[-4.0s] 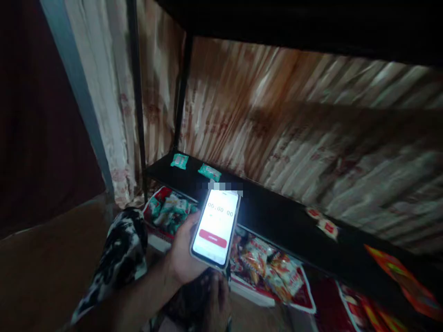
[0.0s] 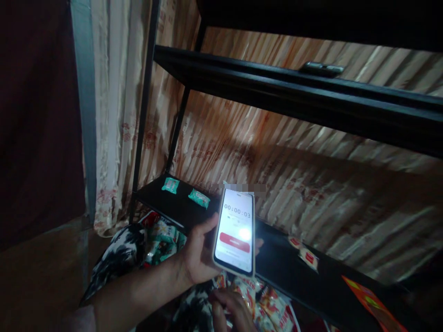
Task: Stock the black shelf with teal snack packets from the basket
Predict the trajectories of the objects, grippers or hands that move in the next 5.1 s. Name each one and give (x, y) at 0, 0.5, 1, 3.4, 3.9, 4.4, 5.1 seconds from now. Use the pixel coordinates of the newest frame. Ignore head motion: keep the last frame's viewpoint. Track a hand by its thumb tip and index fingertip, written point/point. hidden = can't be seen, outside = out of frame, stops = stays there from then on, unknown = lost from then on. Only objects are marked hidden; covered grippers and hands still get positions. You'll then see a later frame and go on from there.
smartphone in a light case: (235, 231) (257, 221) (278, 189) (273, 58) (264, 52) (268, 55) (268, 55)
left hand: (218, 212)/(247, 219) (233, 199)/(274, 213) (250, 165)/(297, 171) (265, 56)/(271, 53) unknown

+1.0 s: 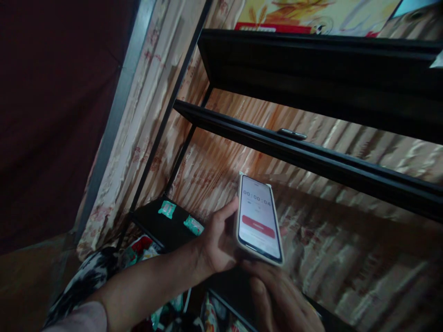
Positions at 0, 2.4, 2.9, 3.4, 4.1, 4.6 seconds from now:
smartphone in a light case: (258, 219) (256, 123) (251, 118) stops
left hand: (238, 197)/(272, 207) (252, 119)/(256, 120) unknown

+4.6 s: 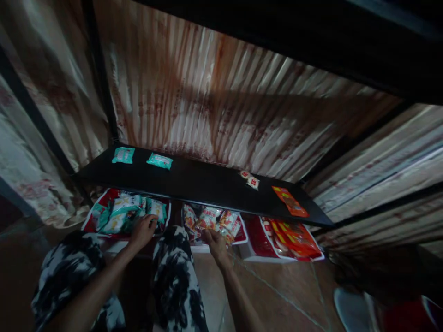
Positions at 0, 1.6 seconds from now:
left hand: (155, 221)/(159, 221) (176, 293)/(175, 282)
right hand: (206, 229)/(202, 238) (241, 284)/(235, 289)

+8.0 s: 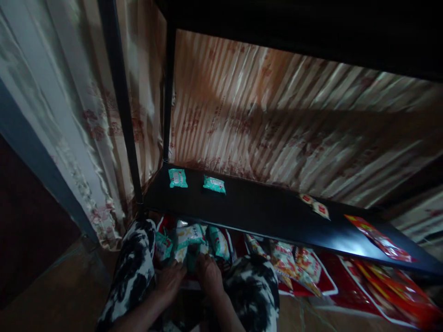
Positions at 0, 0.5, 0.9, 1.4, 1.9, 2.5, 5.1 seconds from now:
teal and white snack packet: (190, 235) (190, 235) (190, 235) (190, 236) (196, 242) (193, 242) (186, 182)
left hand: (180, 275)/(186, 278) (179, 275)/(186, 279) (181, 277)/(183, 280) (188, 246)/(187, 229) (187, 255)/(190, 236) (187, 258)/(184, 234) (180, 179)/(178, 176)
right hand: (201, 265)/(197, 258) (200, 262)/(197, 260) (201, 262)/(199, 264) (196, 261)/(193, 263) (197, 255)/(194, 260) (195, 259)/(191, 257) (186, 183)/(187, 182)

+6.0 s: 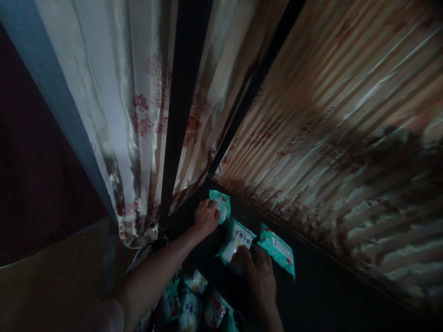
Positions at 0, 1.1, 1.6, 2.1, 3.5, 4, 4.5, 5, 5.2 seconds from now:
small teal snack packet: (220, 206) (221, 196) (230, 198) (229, 200) (220, 185) stops
left hand: (219, 211)/(218, 204) (216, 205)/(219, 195) (228, 215)/(232, 199) (217, 199)/(214, 193) (210, 194)/(214, 186) (209, 195)/(214, 187) (210, 195)/(215, 189) (212, 196)/(217, 192) (215, 201)/(220, 198)
right hand: (245, 247)/(249, 244) (225, 197)/(223, 200) unknown

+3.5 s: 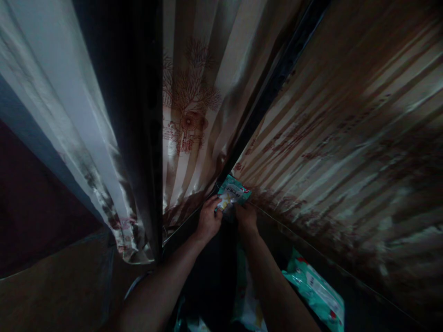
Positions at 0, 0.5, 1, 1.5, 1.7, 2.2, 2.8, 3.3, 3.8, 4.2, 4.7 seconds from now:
teal and white snack packet: (248, 295) (248, 295) (248, 295) (248, 295) (248, 295) (247, 286) (256, 279) (252, 272) (245, 261) (244, 257) (239, 233)
left hand: (219, 211)/(224, 200) (218, 211)/(224, 202) (218, 211)/(225, 204) (221, 214)/(228, 209) (225, 223)/(232, 218) (245, 270)/(232, 272) (251, 276)/(246, 262) (245, 264)/(240, 255) (238, 253)/(234, 244) (232, 246)/(232, 240) (228, 225)/(223, 218)

